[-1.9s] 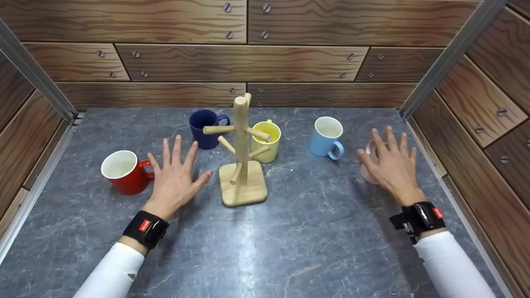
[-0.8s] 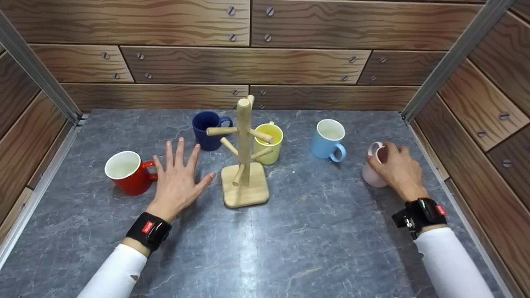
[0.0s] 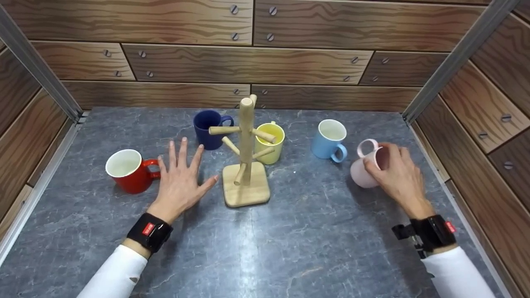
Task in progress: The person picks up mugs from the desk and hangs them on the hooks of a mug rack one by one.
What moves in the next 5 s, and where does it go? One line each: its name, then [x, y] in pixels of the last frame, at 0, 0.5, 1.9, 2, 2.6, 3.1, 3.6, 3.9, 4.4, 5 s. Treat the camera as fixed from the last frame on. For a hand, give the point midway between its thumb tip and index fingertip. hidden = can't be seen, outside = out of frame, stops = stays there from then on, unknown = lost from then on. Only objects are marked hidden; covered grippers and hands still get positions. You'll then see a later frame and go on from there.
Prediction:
pink mug: [369, 167] [339, 172] [272, 200] [270, 200] [262, 206] [254, 205] [247, 199] [247, 196] [246, 195] [244, 191]
right hand: [378, 156] [352, 165] [286, 195] [284, 196] [275, 208] [268, 207] [261, 200] [262, 197] [261, 194] [259, 191]

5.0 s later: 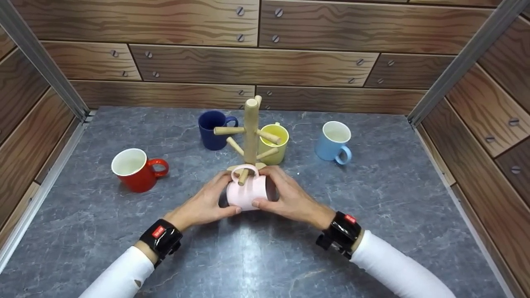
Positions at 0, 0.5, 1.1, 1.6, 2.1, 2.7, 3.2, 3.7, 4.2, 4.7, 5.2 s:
pink mug: [248, 192] [245, 193] [245, 192] [245, 192] [245, 192] [240, 187] [237, 183] [232, 181] stops
left hand: [250, 195] [247, 187] [228, 165] [222, 136] [228, 136] [231, 123] [235, 114] [240, 110] [237, 109] [224, 131] [216, 146]
right hand: [263, 192] [267, 189] [286, 173] [289, 155] [285, 154] [286, 159] [286, 172] [279, 182] [285, 180] [325, 166] [342, 153]

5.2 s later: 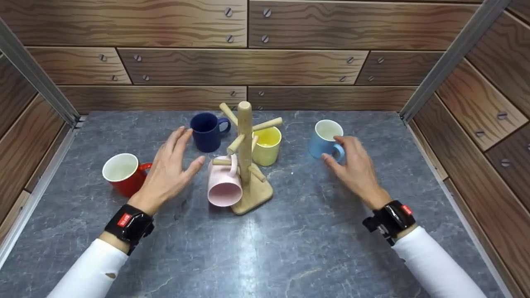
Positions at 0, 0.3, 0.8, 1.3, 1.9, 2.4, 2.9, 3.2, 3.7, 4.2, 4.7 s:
light blue mug: [326, 139] [326, 139] [325, 139] [323, 139] [322, 139] [322, 139] [321, 139] [322, 141] [311, 160] [306, 175] [299, 188]
right hand: [335, 151] [337, 143] [334, 134] [329, 130] [329, 132] [330, 133] [330, 134] [330, 137] [319, 156] [312, 172] [306, 179]

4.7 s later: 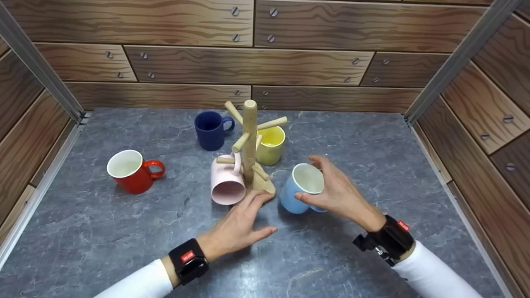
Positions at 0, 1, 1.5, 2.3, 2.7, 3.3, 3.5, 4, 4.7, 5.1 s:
light blue mug: [302, 188] [289, 198] [287, 202] [287, 203] [288, 199] [288, 185] [285, 184] [282, 182] [279, 179] [276, 180]
left hand: [282, 213] [290, 204] [290, 206] [286, 208] [282, 200] [280, 209] [281, 209] [275, 196] [268, 189] [266, 183]
right hand: [309, 179] [295, 194] [290, 193] [295, 186] [298, 181] [301, 168] [298, 167] [294, 165] [290, 164] [289, 165]

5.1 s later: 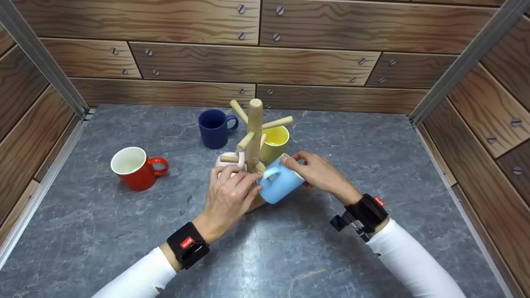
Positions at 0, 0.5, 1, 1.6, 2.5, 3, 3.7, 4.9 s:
pink mug: [229, 162] [229, 162] [229, 162] [229, 162] [229, 162] [229, 162] [236, 161] [235, 150]
light blue mug: [280, 180] [276, 182] [272, 184] [270, 187] [270, 187] [270, 187] [259, 187] [242, 185]
left hand: [270, 183] [265, 181] [264, 180] [256, 171] [256, 152] [255, 152] [244, 135] [234, 113]
right hand: [293, 165] [290, 165] [290, 173] [305, 144] [295, 121] [293, 125] [295, 135] [272, 148]

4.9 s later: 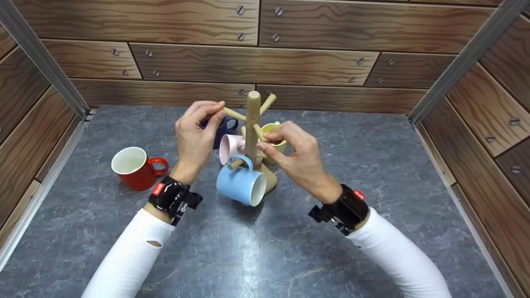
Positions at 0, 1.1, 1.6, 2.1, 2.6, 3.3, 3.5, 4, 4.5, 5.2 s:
yellow mug: [272, 136] [272, 136] [272, 136] [271, 141] [270, 141] [296, 146] [301, 151] [301, 161] [299, 161] [296, 160]
left hand: [234, 113] [225, 118] [217, 135] [216, 145] [217, 149] stops
right hand: [271, 147] [300, 127] [289, 140] [279, 141] [278, 138] [303, 141] [308, 148] [308, 159] [307, 156] [305, 156]

